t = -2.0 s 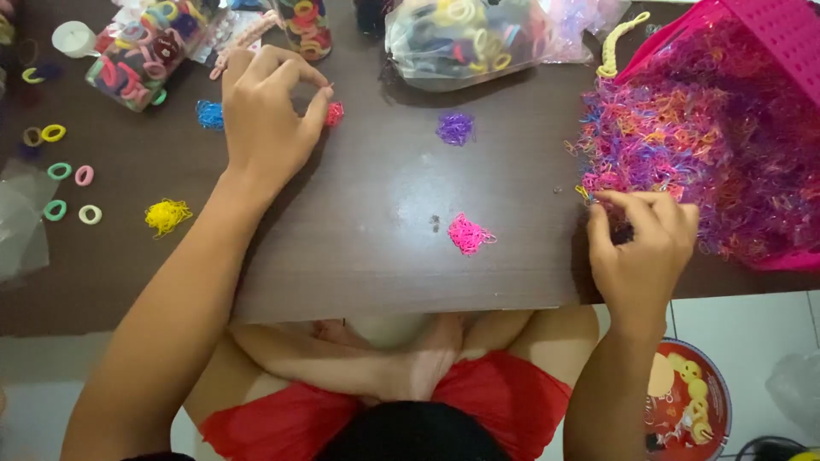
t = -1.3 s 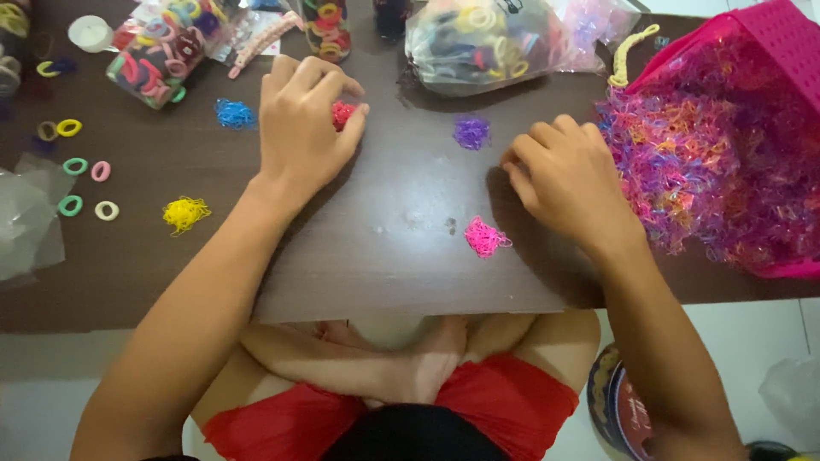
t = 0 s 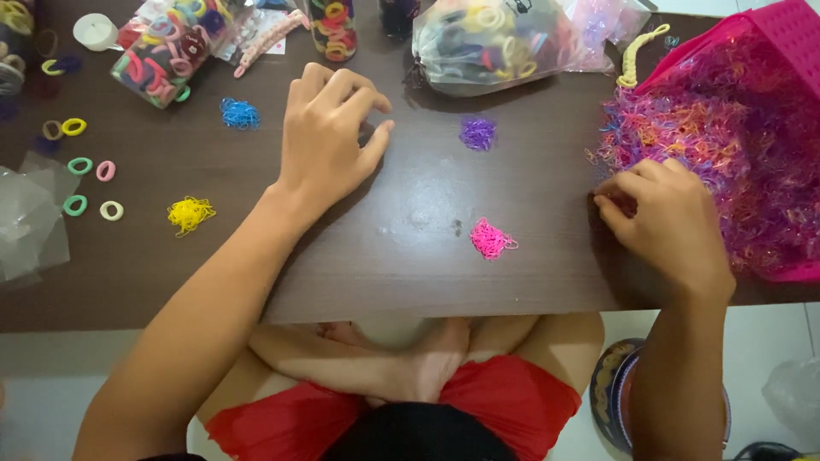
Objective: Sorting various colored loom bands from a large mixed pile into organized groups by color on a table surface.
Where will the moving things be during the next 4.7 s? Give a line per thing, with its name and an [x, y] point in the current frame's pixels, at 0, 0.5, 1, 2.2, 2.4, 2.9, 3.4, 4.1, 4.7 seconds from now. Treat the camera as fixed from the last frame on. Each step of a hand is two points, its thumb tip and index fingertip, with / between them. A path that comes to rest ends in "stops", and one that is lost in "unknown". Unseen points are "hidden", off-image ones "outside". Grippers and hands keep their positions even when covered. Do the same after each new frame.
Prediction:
yellow loom band: [596, 195] [590, 189] [587, 164] [462, 279] [462, 278] [391, 258] [175, 207] hidden hidden
left hand: [382, 117]/[382, 111] [384, 121]/[382, 114] [476, 194]/[478, 169] [456, 281]/[458, 270] [453, 280]/[456, 272] [381, 261]/[390, 263] [164, 220]/[168, 210] [223, 221]/[199, 196] [222, 220]/[202, 198]
right hand: [603, 202]/[606, 193] [599, 188]/[600, 180] [592, 177]/[593, 167] [472, 271]/[469, 269] [470, 272]/[465, 269] [458, 281]/[457, 268] [552, 244]/[558, 228] [623, 236]/[626, 224] [709, 258]/[715, 248]

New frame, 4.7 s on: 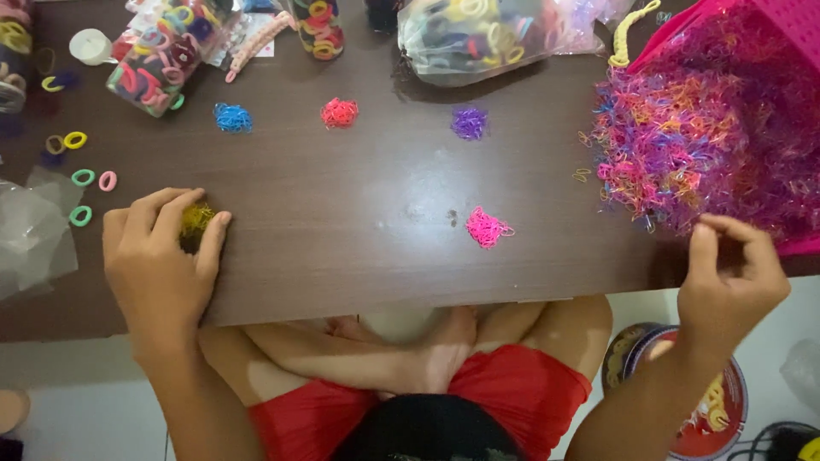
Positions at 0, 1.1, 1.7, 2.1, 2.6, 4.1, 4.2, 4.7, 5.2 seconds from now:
pink loom band: hidden hidden hidden hidden hidden [592, 169] [592, 169] [498, 227] hidden
right hand: [706, 228]/[711, 217] [629, 196]/[630, 185] [604, 177]/[612, 156] [610, 176]/[613, 161] [607, 175]/[611, 168] [599, 167]/[601, 169] [600, 166]/[604, 170] [507, 232]/[504, 221] [502, 241]/[506, 206]

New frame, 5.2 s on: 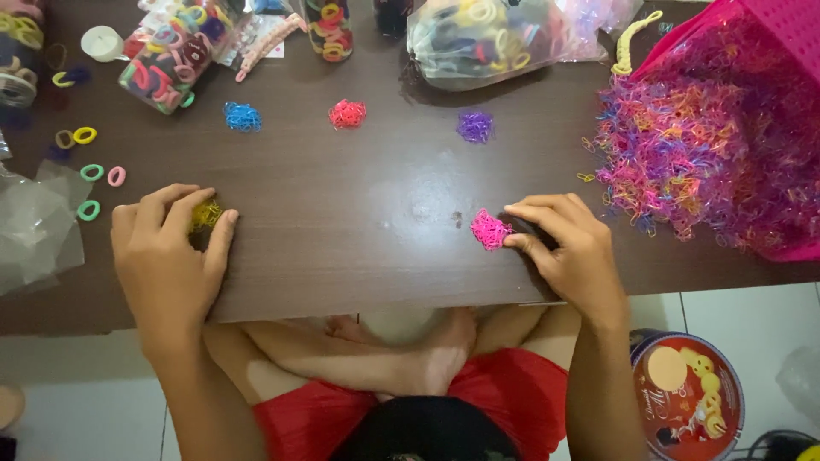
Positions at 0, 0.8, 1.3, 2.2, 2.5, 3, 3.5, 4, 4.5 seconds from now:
blue loom band: hidden hidden hidden [600, 148] [516, 231] [500, 245] [272, 114] hidden hidden
left hand: [225, 214]/[206, 194] [235, 218]/[214, 193] [237, 218]/[216, 192] [235, 219]/[203, 185] [257, 231]/[257, 217] [494, 242]/[489, 245] [260, 104]/[257, 98] [242, 86]/[243, 78] [495, 189]/[484, 185]
right hand: [505, 242]/[510, 207] [468, 248]/[465, 216] [486, 232]/[488, 202] [608, 153]/[610, 148] [526, 237]/[530, 228] [503, 247]/[511, 235] [498, 258]/[518, 214] [495, 259]/[519, 213] [494, 251]/[517, 265]

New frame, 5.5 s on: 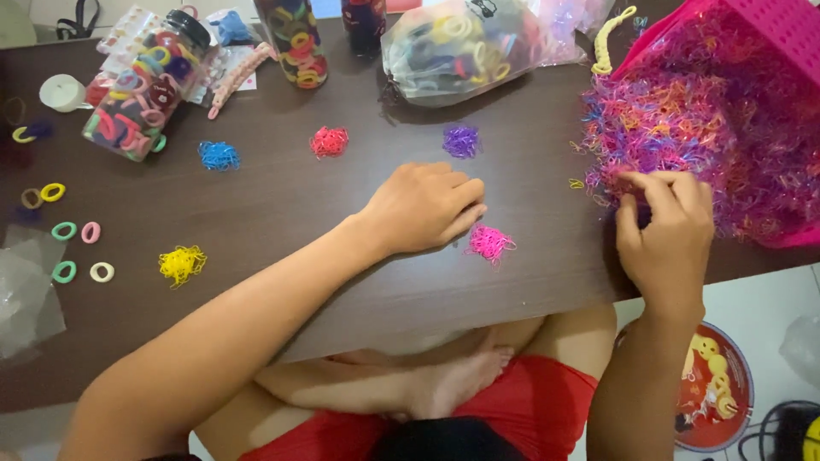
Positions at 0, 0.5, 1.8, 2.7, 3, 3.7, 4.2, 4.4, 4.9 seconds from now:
red loom band: hidden hidden [633, 213] [485, 212] [338, 105] hidden hidden hidden hidden
left hand: [477, 204]/[464, 200] [478, 204]/[465, 200] [474, 210]/[464, 203] [479, 203]/[469, 212] [324, 104]/[321, 101] [346, 110]/[332, 104] [445, 210]/[428, 199] stops
right hand: [630, 198]/[627, 173] [645, 270]/[644, 253] [643, 221]/[645, 213] [517, 231]/[515, 223] [508, 250]/[509, 229] [507, 252]/[509, 231] [619, 206]/[617, 192] [610, 195]/[608, 184] [659, 230]/[660, 217]

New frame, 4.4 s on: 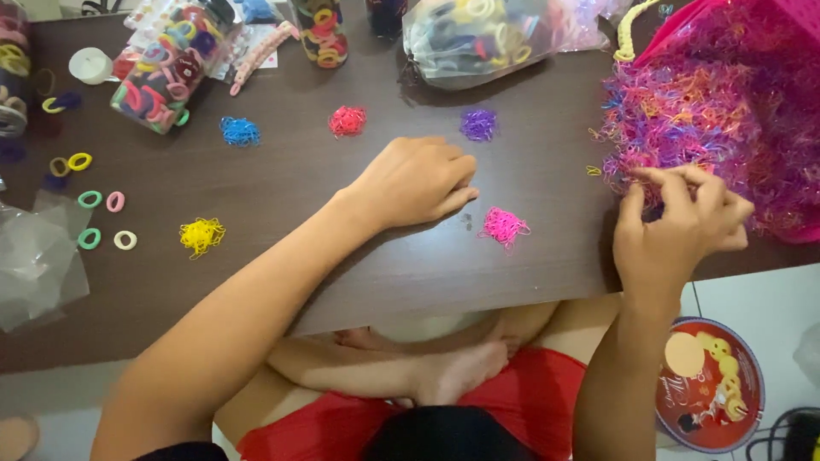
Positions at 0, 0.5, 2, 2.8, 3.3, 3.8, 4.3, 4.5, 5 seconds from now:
purple loom band: hidden hidden [548, 196] [536, 211] [473, 117] [492, 118] hidden hidden hidden
left hand: [469, 190]/[452, 180] [472, 189]/[455, 180] [503, 193]/[513, 183] [513, 219]/[527, 216] [470, 144]/[466, 118] [470, 162]/[485, 113] [470, 162]/[484, 124] stops
right hand: [638, 184]/[637, 172] [688, 221]/[689, 207] [551, 193]/[558, 182] [534, 210]/[546, 199] [540, 208]/[555, 187] [586, 194]/[599, 175] [603, 199]/[611, 176] [605, 180]/[613, 165] [616, 182]/[621, 170]

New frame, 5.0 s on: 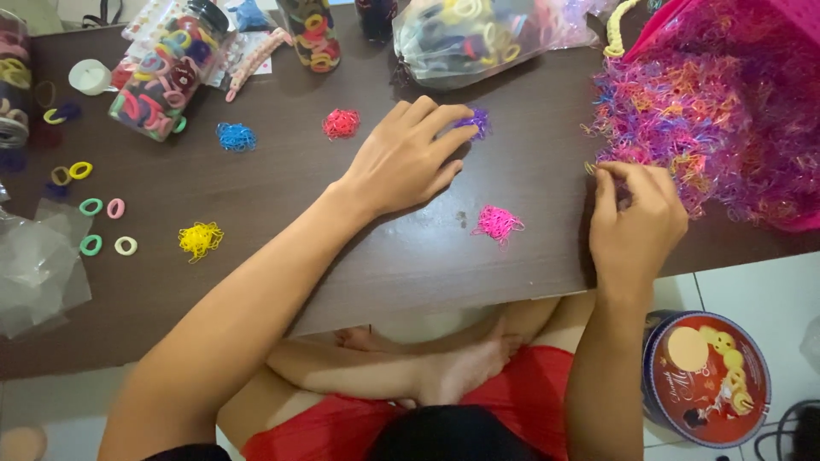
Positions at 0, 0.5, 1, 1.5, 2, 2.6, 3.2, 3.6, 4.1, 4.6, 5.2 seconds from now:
yellow loom band: [591, 168] [546, 193] [539, 208] [544, 206] [539, 219] [208, 181] [171, 232] hidden hidden hidden hidden
pink loom band: hidden hidden hidden hidden hidden hidden hidden hidden hidden [589, 180] [528, 231]
left hand: [457, 158]/[470, 126] [502, 198]/[517, 195] [515, 224]/[531, 215] [514, 225]/[525, 218] [513, 227]/[525, 216] [206, 186]/[206, 183] [163, 239]/[163, 240] [203, 246]/[186, 220] stops
right hand: [603, 176]/[607, 164] [554, 190]/[551, 192] [541, 204]/[542, 207] [551, 202]/[552, 207] [540, 212]/[545, 216] [543, 216]/[547, 204] [541, 217]/[543, 206] [638, 196]/[638, 178] [595, 199]/[603, 179] [596, 183]/[601, 183] [543, 219]/[539, 212]

